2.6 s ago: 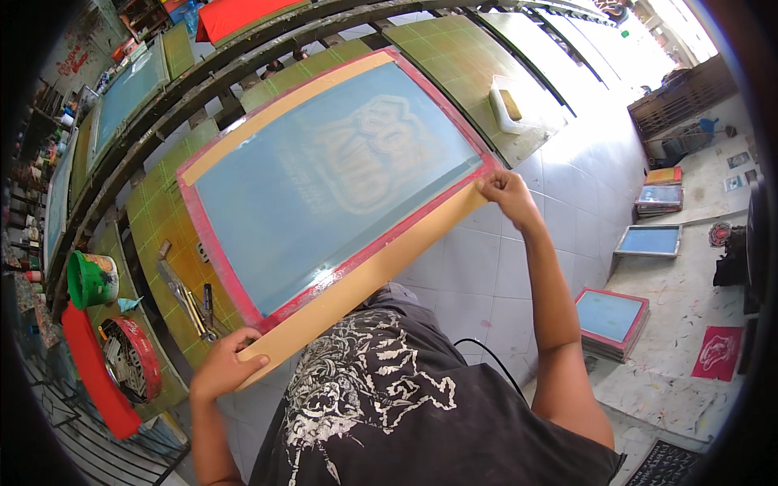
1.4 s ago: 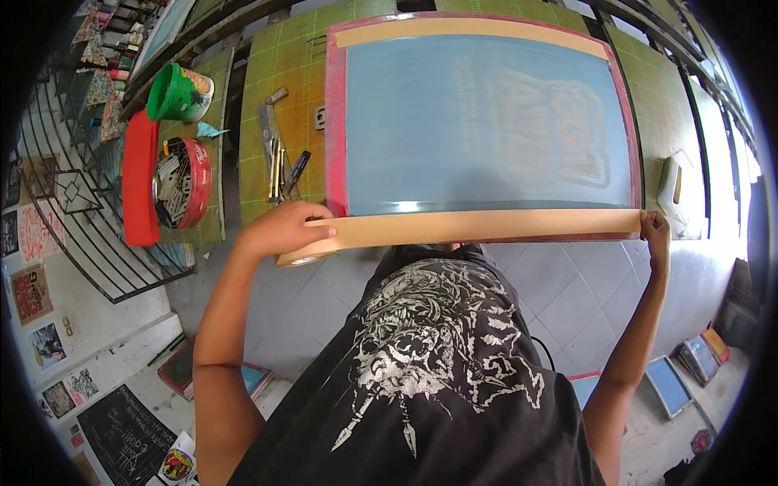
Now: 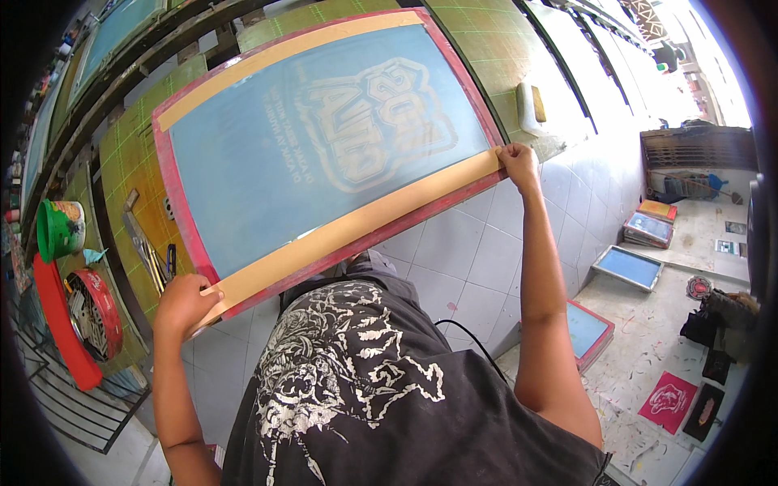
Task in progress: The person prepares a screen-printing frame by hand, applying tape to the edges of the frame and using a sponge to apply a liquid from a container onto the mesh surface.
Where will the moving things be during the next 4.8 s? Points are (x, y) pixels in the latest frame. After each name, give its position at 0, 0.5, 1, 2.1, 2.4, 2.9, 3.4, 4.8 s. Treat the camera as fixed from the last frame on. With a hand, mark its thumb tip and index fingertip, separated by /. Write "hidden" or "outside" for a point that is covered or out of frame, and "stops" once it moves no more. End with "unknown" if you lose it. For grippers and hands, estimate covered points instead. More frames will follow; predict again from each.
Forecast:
right hand: (497, 151)/(500, 157) (500, 149)/(503, 155) (498, 150)/(512, 147) (469, 182)/(490, 147) (500, 159)/(499, 140) (465, 179)/(488, 143) (409, 211)/(443, 162) (302, 291)/(304, 229)

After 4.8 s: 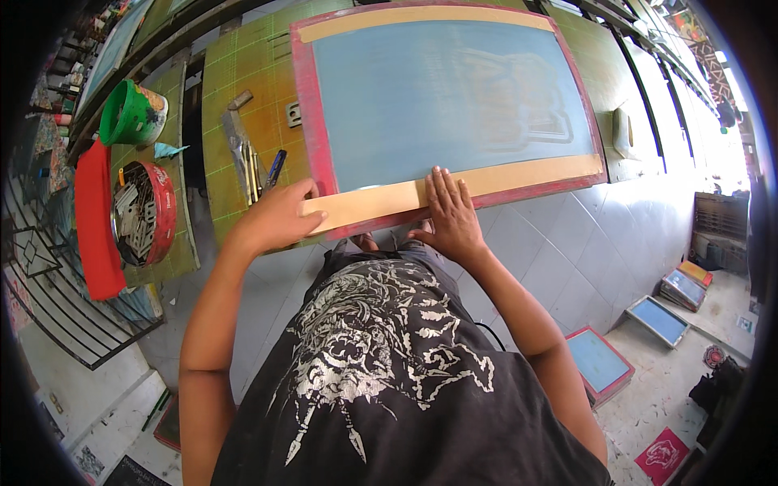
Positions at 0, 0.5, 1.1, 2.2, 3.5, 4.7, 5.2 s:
roll of tan tape: (287, 231) (277, 233) (303, 223) (287, 218) (233, 230) (235, 213) (234, 219)
left hand: (320, 216)/(308, 204) (312, 223)/(298, 209) (314, 213)/(305, 205) (334, 230)/(326, 225) (231, 227)/(227, 215) (230, 208)/(226, 198) (231, 211)/(225, 200)
right hand: (408, 235)/(431, 175) (408, 233)/(435, 174) (329, 255)/(342, 191) (337, 248)/(342, 193) (517, 182)/(548, 155) (460, 213)/(491, 168) (458, 206)/(495, 162)

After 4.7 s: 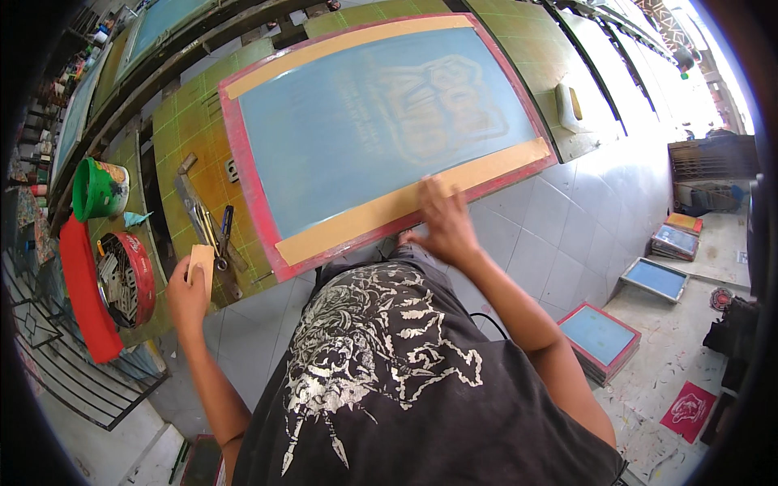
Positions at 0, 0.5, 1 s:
right hand: (406, 231)/(429, 180) (402, 224)/(430, 173) (434, 200)/(457, 160)

